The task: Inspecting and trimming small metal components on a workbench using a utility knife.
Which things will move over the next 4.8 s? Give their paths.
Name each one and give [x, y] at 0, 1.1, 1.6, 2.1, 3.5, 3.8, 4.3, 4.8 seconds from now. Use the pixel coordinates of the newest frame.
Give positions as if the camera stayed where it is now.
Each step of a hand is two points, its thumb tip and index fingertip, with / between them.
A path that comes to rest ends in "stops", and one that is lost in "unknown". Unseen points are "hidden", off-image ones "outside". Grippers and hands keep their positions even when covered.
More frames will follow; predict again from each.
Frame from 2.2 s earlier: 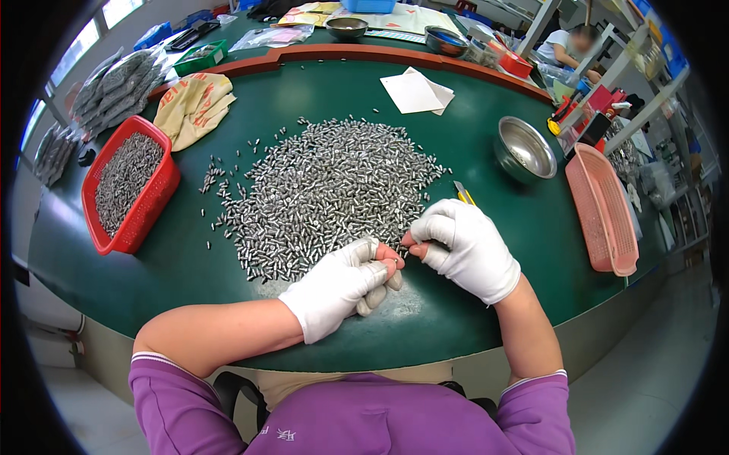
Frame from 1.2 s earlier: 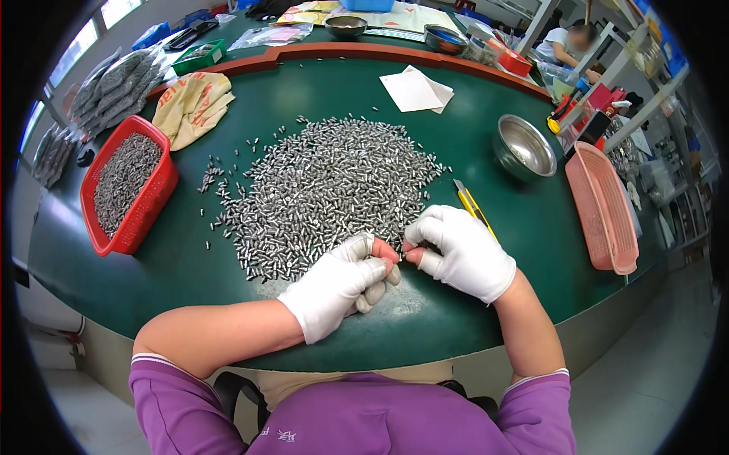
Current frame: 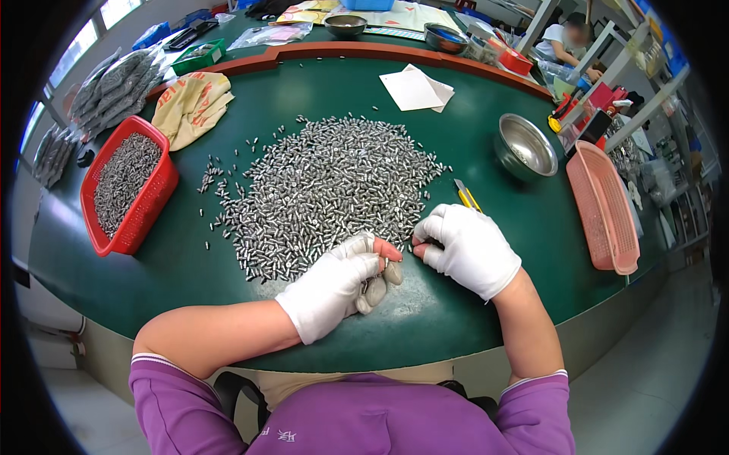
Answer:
right hand: [419, 251]/[424, 244] [413, 253]/[414, 245] [413, 255]/[417, 248] [408, 253]/[409, 243] [417, 241]/[415, 230] [419, 244]/[418, 234] [402, 265]/[392, 243] [418, 237]/[417, 226]

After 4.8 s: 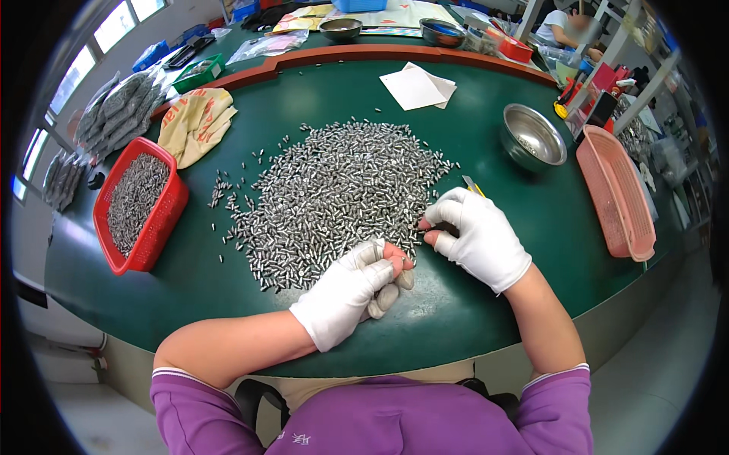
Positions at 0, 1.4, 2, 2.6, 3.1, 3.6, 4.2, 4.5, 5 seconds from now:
right hand: [429, 237]/[428, 226] [435, 225]/[440, 218] [411, 263]/[413, 250] [439, 225]/[438, 217] [437, 226]/[437, 218] [409, 266]/[406, 249] [408, 269]/[407, 251] [413, 257]/[412, 241] [426, 230]/[430, 223]

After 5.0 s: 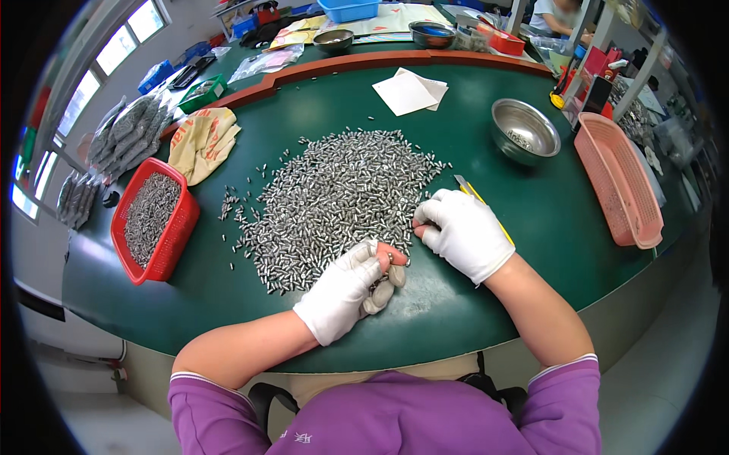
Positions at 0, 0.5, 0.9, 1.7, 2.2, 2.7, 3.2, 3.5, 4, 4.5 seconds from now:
handful of small metal pins: [377, 282] [366, 297] [357, 308] [367, 308] [374, 309] [373, 311] [373, 313] [373, 309] [371, 311] [369, 314]
left hand: [386, 256]/[398, 259] [373, 281]/[376, 279] [355, 279]/[368, 287] [377, 290]/[383, 282] [376, 286]/[384, 290] [379, 287]/[388, 284] [377, 287]/[387, 291] [371, 283]/[386, 289] [375, 290]/[383, 281] [373, 287]/[381, 287]
right hand: [420, 230]/[423, 223] [387, 277]/[385, 266] [406, 263]/[406, 259] [403, 277]/[406, 266] [404, 274]/[405, 268] [398, 286]/[397, 273] [406, 268]/[404, 259] [406, 268]/[407, 260] [397, 286]/[394, 273] [405, 266]/[404, 257]

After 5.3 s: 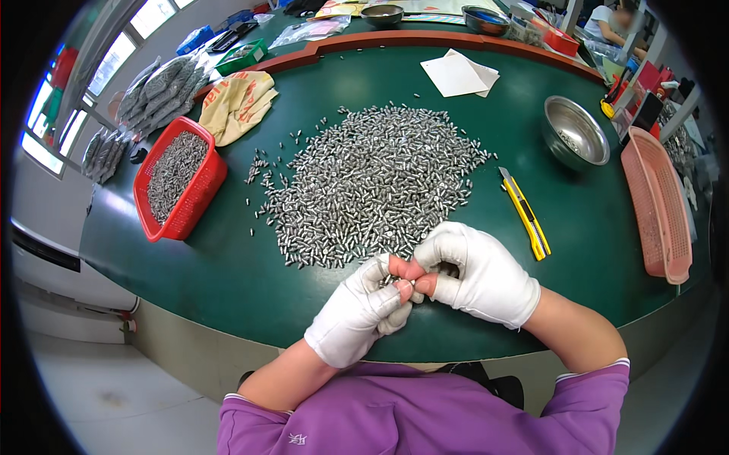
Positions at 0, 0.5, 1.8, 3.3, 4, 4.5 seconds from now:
handful of small metal pins: [392, 301] [392, 298] [392, 298] [394, 278] [393, 289] [392, 297]
left hand: [405, 282]/[408, 274] [395, 275]/[405, 277] [396, 270]/[409, 274] [399, 278]/[412, 269] [402, 278]/[411, 276] [396, 273]/[407, 277]
right hand: [416, 287]/[416, 271] [440, 251]/[440, 247] [431, 262]/[434, 256] [432, 256]/[434, 246] [428, 262]/[425, 251] [428, 261]/[432, 251]

